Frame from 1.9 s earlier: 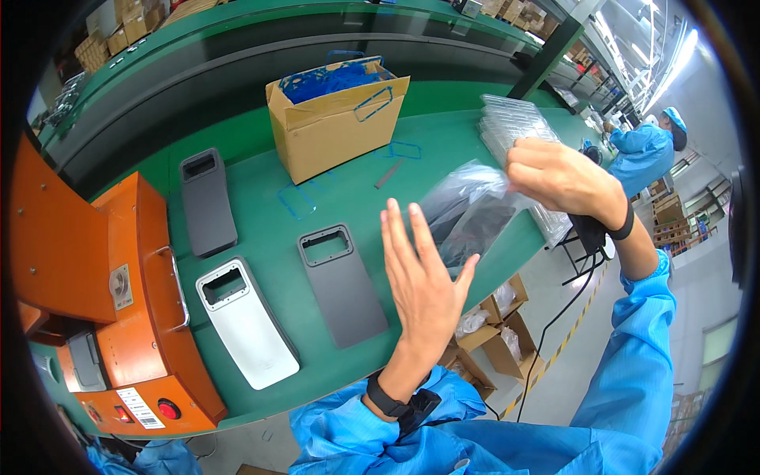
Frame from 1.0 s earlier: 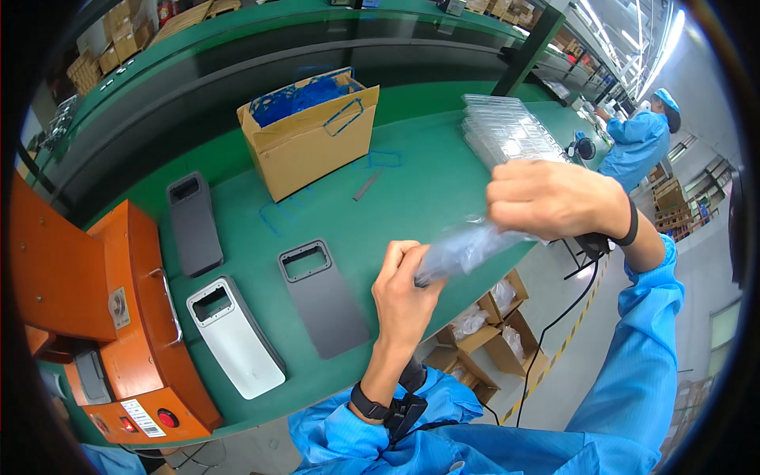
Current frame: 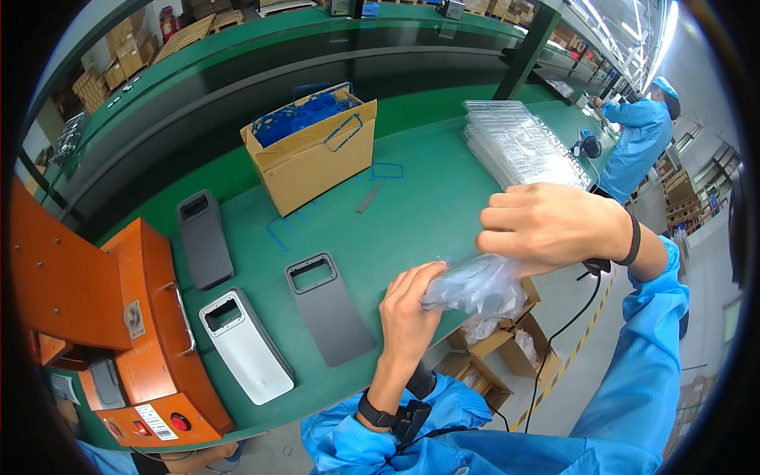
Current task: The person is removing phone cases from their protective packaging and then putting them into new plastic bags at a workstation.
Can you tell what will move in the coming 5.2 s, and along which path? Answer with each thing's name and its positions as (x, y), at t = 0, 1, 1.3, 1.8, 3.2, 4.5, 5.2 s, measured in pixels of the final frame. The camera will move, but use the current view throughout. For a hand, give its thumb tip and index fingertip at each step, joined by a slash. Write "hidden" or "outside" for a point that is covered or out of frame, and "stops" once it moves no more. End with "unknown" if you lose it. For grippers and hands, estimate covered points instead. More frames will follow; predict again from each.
stack of dark phone cases: (454, 291) (439, 279) (443, 277) (446, 277) (456, 279) stops
thick bundle of clear plastic bags: (477, 286) (473, 269) (478, 264) (495, 267) (497, 251) (529, 247) (539, 200)
left hand: (438, 293)/(441, 265) (453, 288)/(417, 242) (460, 289)/(424, 243) (447, 295)/(424, 252) (452, 294)/(432, 260) (437, 292)/(438, 266) (429, 295)/(430, 266)
right hand: (507, 252)/(509, 241) (502, 246)/(506, 232) (513, 235)/(517, 221) (529, 245)/(533, 227) (542, 234)/(548, 218) (574, 217)/(578, 196) (588, 165)/(596, 141)

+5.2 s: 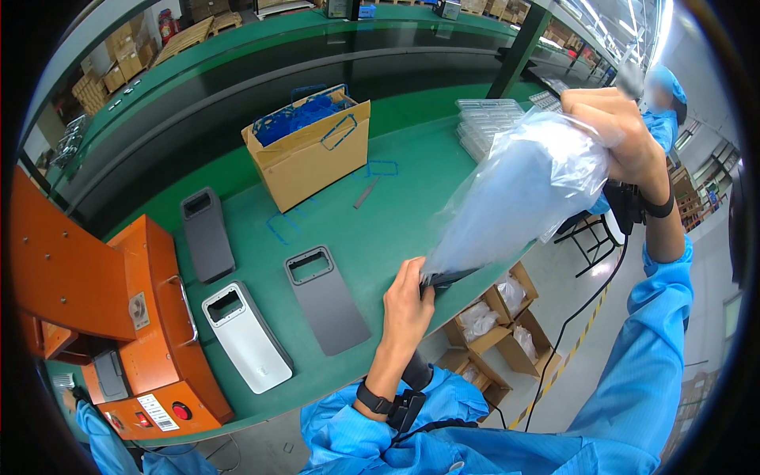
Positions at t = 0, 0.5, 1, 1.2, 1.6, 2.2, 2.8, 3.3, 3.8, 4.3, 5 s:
stack of dark phone cases: (451, 271) (455, 255) (452, 259) (445, 259) (433, 258) (432, 260) (428, 261) (432, 263) (430, 260) (426, 259) (422, 258)
thick bundle of clear plastic bags: (522, 190) (543, 120) (522, 121) (507, 128) (511, 118) (499, 143) (491, 150) (507, 125) (524, 115) (529, 96) (469, 153)
thin bunch of clear plastic bags: hidden (439, 219) (440, 211) (427, 214) (413, 209) (415, 211) (411, 214) (414, 213) (412, 209) (407, 204) (402, 211)
dark gray phone case: hidden hidden (476, 173) (483, 176) (484, 173) (482, 176) (487, 176) (490, 177) (494, 176) (489, 160) (479, 155)
dark gray phone case: hidden hidden hidden hidden (453, 230) (452, 235) (452, 235) (460, 234) (493, 237) stops
left hand: (424, 286)/(424, 258) (423, 281)/(421, 257) (422, 281)/(421, 260) (423, 280)/(418, 261) (419, 280)/(411, 264) stops
right hand: (569, 155)/(575, 132) (619, 75)/(605, 46) (556, 91)/(556, 88) (540, 98)/(540, 95) (528, 93)/(529, 91) (517, 113)/(516, 112) (518, 115)/(517, 114) (537, 98)/(535, 95) (546, 95)/(543, 95) (556, 73)/(553, 73) (492, 116)/(494, 119)

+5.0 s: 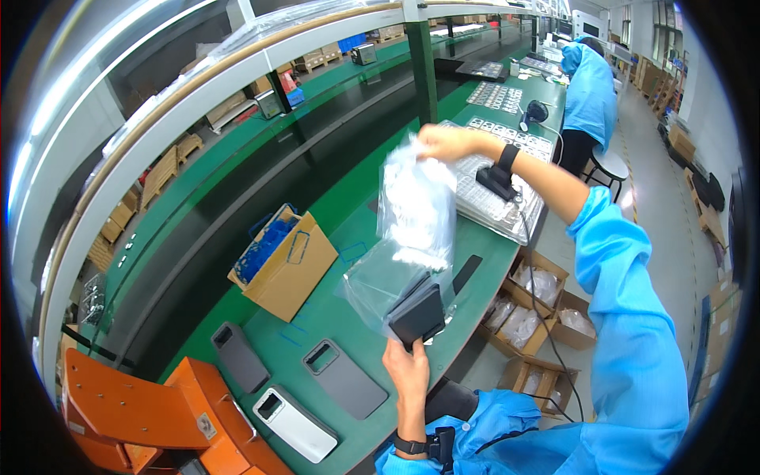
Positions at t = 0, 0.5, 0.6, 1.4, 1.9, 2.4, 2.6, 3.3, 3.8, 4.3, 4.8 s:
stack of dark phone cases: (417, 313) (416, 318) (414, 320) (395, 325) (352, 295) (334, 291) (327, 292) (369, 306) (398, 296) (414, 289) (427, 299)
thick bundle of clear plastic bags: (418, 204) (412, 268) (413, 269) (558, 278) (554, 391) (551, 389) (552, 390) hidden hidden hidden hidden
thin bunch of clear plastic bags: (382, 283) (371, 292) (369, 295) (345, 287) (366, 271) (348, 274) (337, 274) (337, 265) (364, 261) (389, 252) (402, 271)
left hand: (419, 334)/(408, 326) (417, 338)/(408, 331) (415, 340)/(406, 333) (407, 339)/(391, 325) (376, 314)/(361, 306) (354, 306)/(339, 296) (343, 305)/(330, 295) (392, 315)/(381, 303) (400, 316)/(393, 303) (426, 308)/(396, 288) (429, 307)/(410, 292)
right hand: (421, 160)/(426, 160) (436, 268)/(428, 255) (440, 277)/(420, 254) (541, 280)/(539, 263) (559, 382)/(562, 376) (548, 395)/(551, 391) (546, 398)/(550, 396) (535, 367)/(536, 366) (438, 295)/(434, 255) (415, 317)/(413, 274) (433, 283)/(419, 226)

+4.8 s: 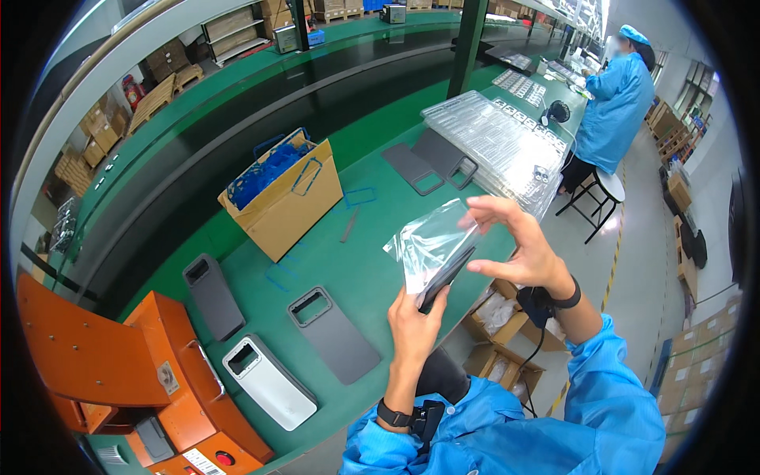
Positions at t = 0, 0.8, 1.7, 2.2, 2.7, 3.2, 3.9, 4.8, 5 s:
stack of dark phone cases: (444, 278) (449, 277) (453, 281) (443, 282) (445, 282) (455, 287) (446, 284) (450, 293) (453, 283)
thin bunch of clear plastic bags: (430, 243) (434, 243) (459, 232) (435, 245) (441, 230) (445, 237) (443, 222) (453, 262) (466, 258)
right hand: (471, 264)/(473, 195) (476, 245)/(467, 232) (494, 243)/(494, 231) (487, 236)/(486, 226) (491, 240)/(486, 236) (494, 243)/(486, 242) (499, 205)/(502, 202) (483, 251)/(482, 244) (493, 241)/(490, 236)

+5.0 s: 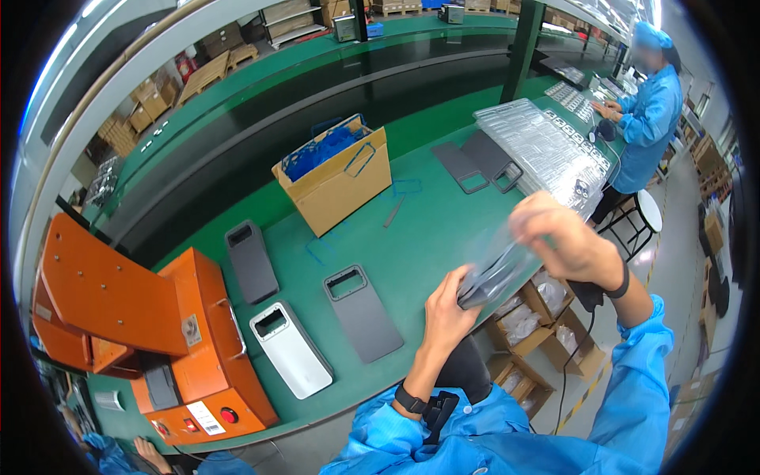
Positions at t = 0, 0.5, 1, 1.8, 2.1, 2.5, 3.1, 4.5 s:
stack of dark phone cases: (483, 283) (479, 275) (485, 278) (476, 280) (499, 283) (481, 293) (477, 281) (460, 255)
thin bunch of clear plastic bags: (499, 259) (505, 238) (514, 218) (517, 161) (548, 197) (495, 254) (498, 242) (496, 190)
left hand: (481, 295)/(469, 264) (482, 287)/(466, 266) (480, 292)/(468, 272) (473, 291)/(464, 270) (498, 288)/(492, 269) (481, 300)/(472, 270) (491, 282)/(477, 261) (473, 275)/(461, 269)
right hand: (525, 245)/(523, 237) (530, 229)/(532, 224) (537, 217)/(537, 210) (544, 175)/(547, 166) (575, 197)/(575, 196) (523, 252)/(511, 248) (529, 233)/(523, 233) (523, 202)/(517, 194)

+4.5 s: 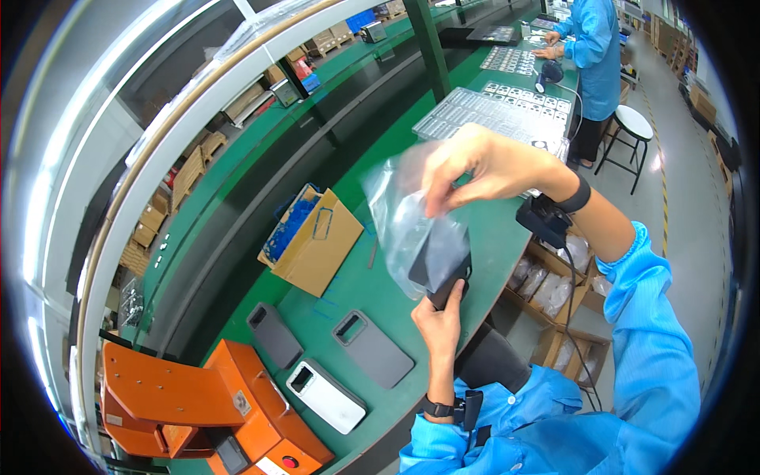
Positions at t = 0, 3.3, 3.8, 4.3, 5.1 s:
stack of dark phone cases: (442, 267) (428, 276) (402, 293) (356, 378) (356, 378)
thin bunch of clear plastic bags: (413, 216) hidden (489, 238) (452, 301) (417, 352)
left hand: (459, 281)/(449, 279) (442, 267)/(406, 260) (439, 267)/(417, 261) (439, 332)/(432, 308) (363, 337)/(389, 342)

